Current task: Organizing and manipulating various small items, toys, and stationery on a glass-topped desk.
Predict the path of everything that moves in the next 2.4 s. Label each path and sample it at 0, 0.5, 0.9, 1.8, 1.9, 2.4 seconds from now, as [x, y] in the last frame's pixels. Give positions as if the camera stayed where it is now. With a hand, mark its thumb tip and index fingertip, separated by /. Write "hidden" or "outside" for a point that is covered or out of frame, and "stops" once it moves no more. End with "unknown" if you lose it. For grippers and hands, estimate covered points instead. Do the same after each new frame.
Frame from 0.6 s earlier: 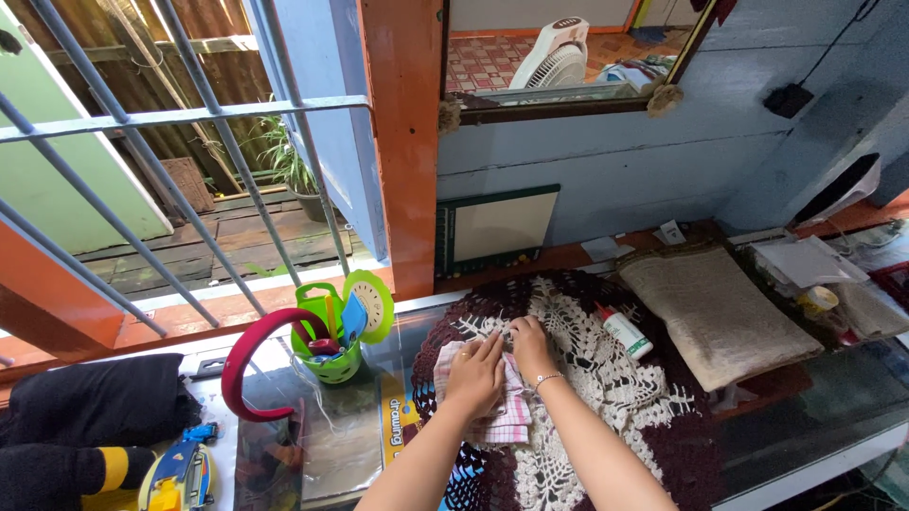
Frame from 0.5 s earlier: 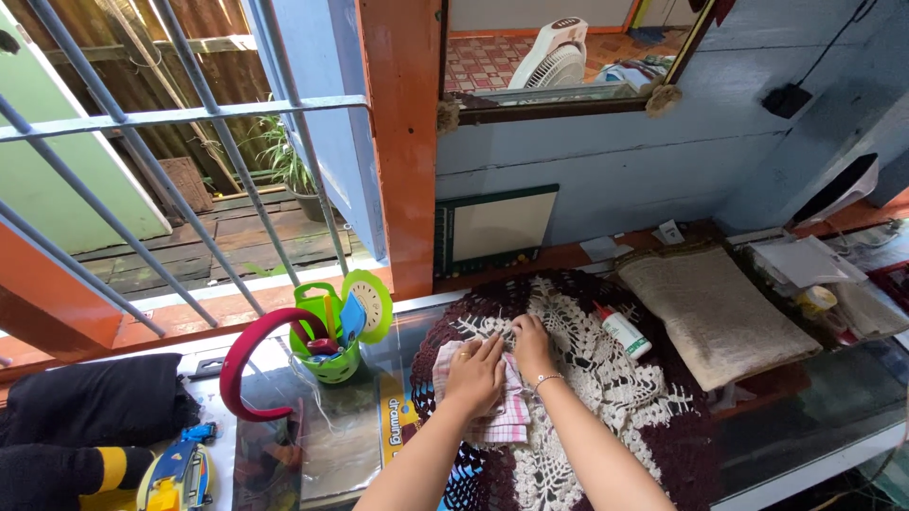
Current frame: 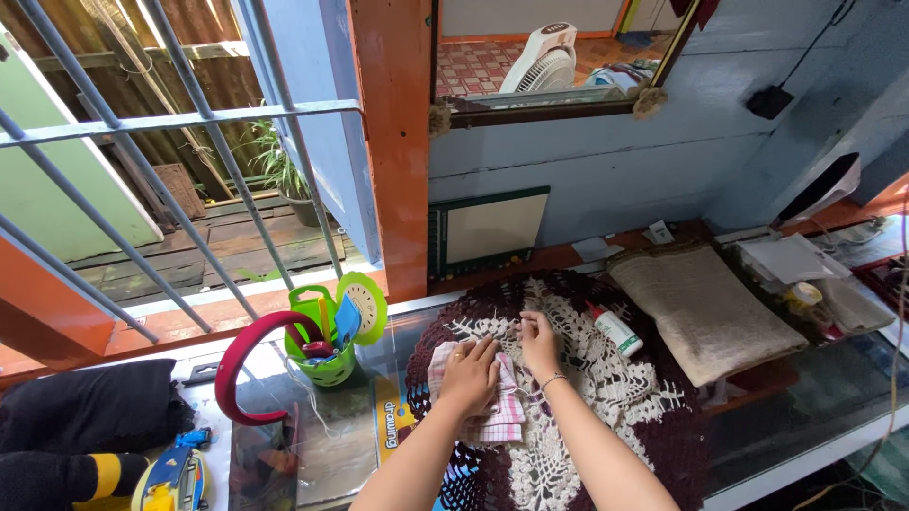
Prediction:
small thin pin-like stick: [517, 322] [492, 323] [441, 354] [293, 391] [290, 392] [339, 398]
left hand: [496, 363]/[495, 341] [471, 346]/[475, 331] [431, 366]/[433, 355] [291, 424]/[283, 402] [292, 421]/[286, 396] [336, 420]/[333, 400]
right hand: [524, 319]/[522, 315] [499, 337]/[498, 323] [452, 353]/[447, 347] [305, 391]/[312, 382] [303, 388]/[310, 377] [339, 388]/[346, 372]

